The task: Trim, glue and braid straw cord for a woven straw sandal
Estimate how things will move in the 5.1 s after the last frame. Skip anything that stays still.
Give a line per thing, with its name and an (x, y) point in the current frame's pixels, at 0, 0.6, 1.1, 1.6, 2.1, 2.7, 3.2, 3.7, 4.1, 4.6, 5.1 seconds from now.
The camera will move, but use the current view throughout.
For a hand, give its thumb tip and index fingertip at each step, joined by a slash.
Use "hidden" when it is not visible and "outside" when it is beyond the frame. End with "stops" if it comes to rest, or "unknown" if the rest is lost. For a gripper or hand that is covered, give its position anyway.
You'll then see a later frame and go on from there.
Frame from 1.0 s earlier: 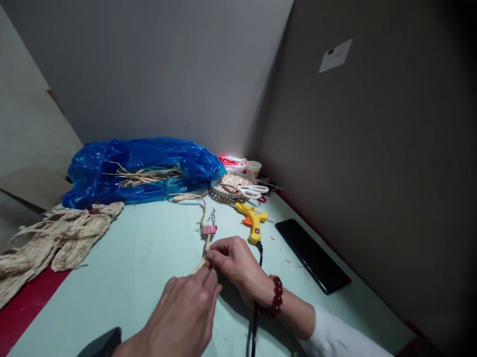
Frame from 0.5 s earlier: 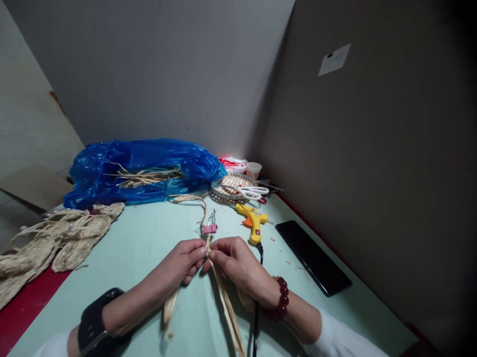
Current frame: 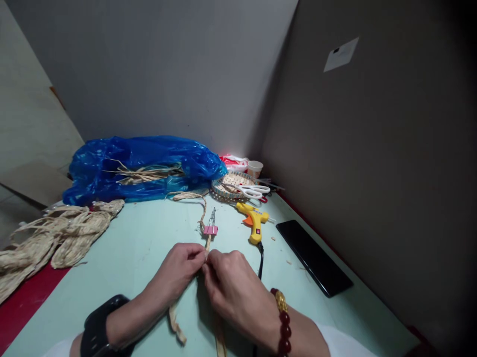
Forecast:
left hand: (213, 254)/(205, 268) (210, 253)/(207, 267) (202, 257)/(198, 270) unknown
right hand: (210, 268)/(210, 277) (209, 250)/(208, 256) (209, 255)/(214, 273) (213, 260)/(225, 271) (209, 258)/(210, 275) (216, 268)/(222, 283) (200, 284)/(204, 284) (203, 266)/(211, 273) (209, 260)/(217, 278) (210, 262)/(212, 285) (204, 263)/(206, 286)

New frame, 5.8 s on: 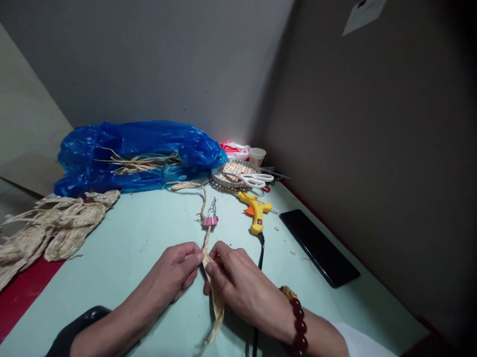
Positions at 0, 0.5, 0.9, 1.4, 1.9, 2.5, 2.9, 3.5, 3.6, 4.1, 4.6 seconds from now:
left hand: (206, 252)/(200, 269) (206, 258)/(200, 278) (210, 264)/(205, 274) (204, 264)/(201, 281) (188, 265)/(186, 286) (190, 297)/(204, 277) (195, 279)/(190, 292) (208, 265)/(202, 279) (206, 266)/(196, 282) (207, 266)/(192, 287) (204, 262)/(199, 283)
right hand: (209, 261)/(216, 275) (206, 305)/(200, 296) (196, 322)/(193, 315) (201, 262)/(201, 277) (203, 258)/(206, 278) (201, 264)/(214, 284) (201, 262)/(199, 284) (205, 266)/(206, 276) (209, 267)/(214, 281) (201, 293)/(201, 299) (196, 267)/(205, 278)

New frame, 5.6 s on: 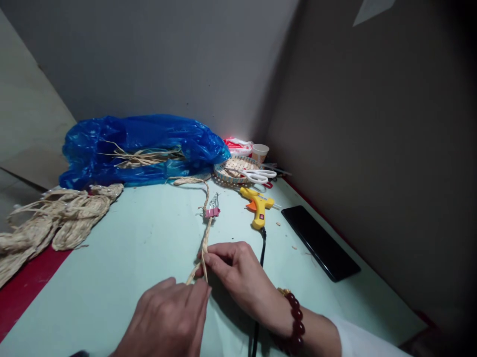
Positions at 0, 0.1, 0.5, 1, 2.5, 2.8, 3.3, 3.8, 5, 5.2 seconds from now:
braided straw cord: (205, 244) (205, 243) (207, 242) (205, 246) (203, 249) (207, 247) (206, 246) (206, 246) (206, 252) (202, 255)
left hand: (195, 293)/(202, 302) (194, 297)/(206, 300) (204, 269)/(202, 281) (210, 261)/(203, 276) (207, 267)/(205, 285) (202, 267)/(201, 287) (197, 302)/(208, 305) (202, 297)/(204, 300) (213, 272)/(203, 282) (212, 274)/(203, 279)
right hand: (206, 255)/(203, 282) (205, 255)/(200, 283) (204, 259)/(204, 279) (208, 266)/(222, 284) (202, 270)/(205, 285) (206, 267)/(214, 288) (210, 268)/(215, 288) (209, 275)/(211, 294) (198, 315)/(198, 320) (200, 319)/(202, 325)

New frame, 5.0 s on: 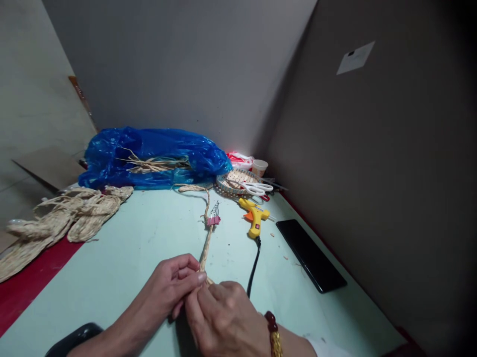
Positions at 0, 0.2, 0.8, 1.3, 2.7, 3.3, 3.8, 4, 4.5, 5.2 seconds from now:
braided straw cord: (205, 253) (201, 255) (196, 258) (199, 257) (204, 254) (204, 257) (201, 259) stops
left hand: (210, 270)/(200, 281) (209, 272)/(200, 278) (203, 275)/(199, 275) (203, 273)/(194, 271) (209, 268)/(207, 277) (206, 278)/(189, 297) (205, 280)/(193, 294) (202, 281)/(195, 296) (191, 291)/(179, 322) (192, 320)/(202, 330)
right hand: (194, 308)/(192, 314) (195, 310)/(196, 319) (173, 335)/(196, 324) (194, 274)/(200, 290) (203, 276)/(200, 292) (205, 287)/(208, 304) (181, 327)/(189, 321) (196, 280)/(199, 288) (203, 279)/(206, 299) (200, 287)/(213, 305)

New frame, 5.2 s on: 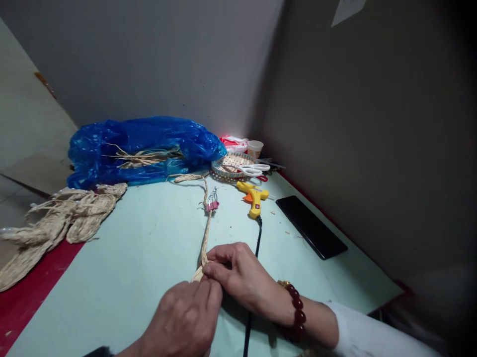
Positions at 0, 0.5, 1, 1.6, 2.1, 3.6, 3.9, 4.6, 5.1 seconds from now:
left hand: (201, 299)/(213, 306) (205, 271)/(214, 273) (204, 265)/(203, 288) (213, 262)/(196, 284) (208, 262)/(208, 283) (208, 296)/(203, 289) (209, 279)/(200, 281) (214, 270)/(214, 277) (214, 272)/(206, 289)
right hand: (206, 269)/(220, 283) (207, 264)/(212, 282) (213, 272)/(214, 287) (211, 295)/(208, 301) (213, 259)/(207, 263) (204, 268)/(205, 282) (206, 270)/(204, 280) (220, 282)/(219, 292) (205, 301)/(208, 307)

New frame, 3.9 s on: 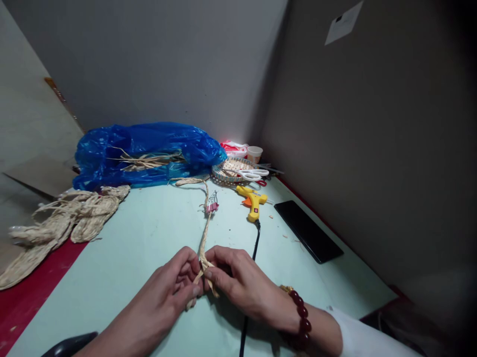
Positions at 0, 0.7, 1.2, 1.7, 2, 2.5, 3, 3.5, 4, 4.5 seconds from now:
left hand: (208, 279)/(199, 281) (212, 271)/(212, 278) (212, 273)/(205, 289) unknown
right hand: (205, 270)/(202, 280) (218, 283)/(217, 292) (204, 299)/(206, 306) (191, 308)/(194, 309) (209, 280)/(206, 278) (203, 274)/(201, 286) (205, 276)/(213, 283) (205, 272)/(217, 285) (205, 272)/(212, 292) (201, 273)/(203, 287)

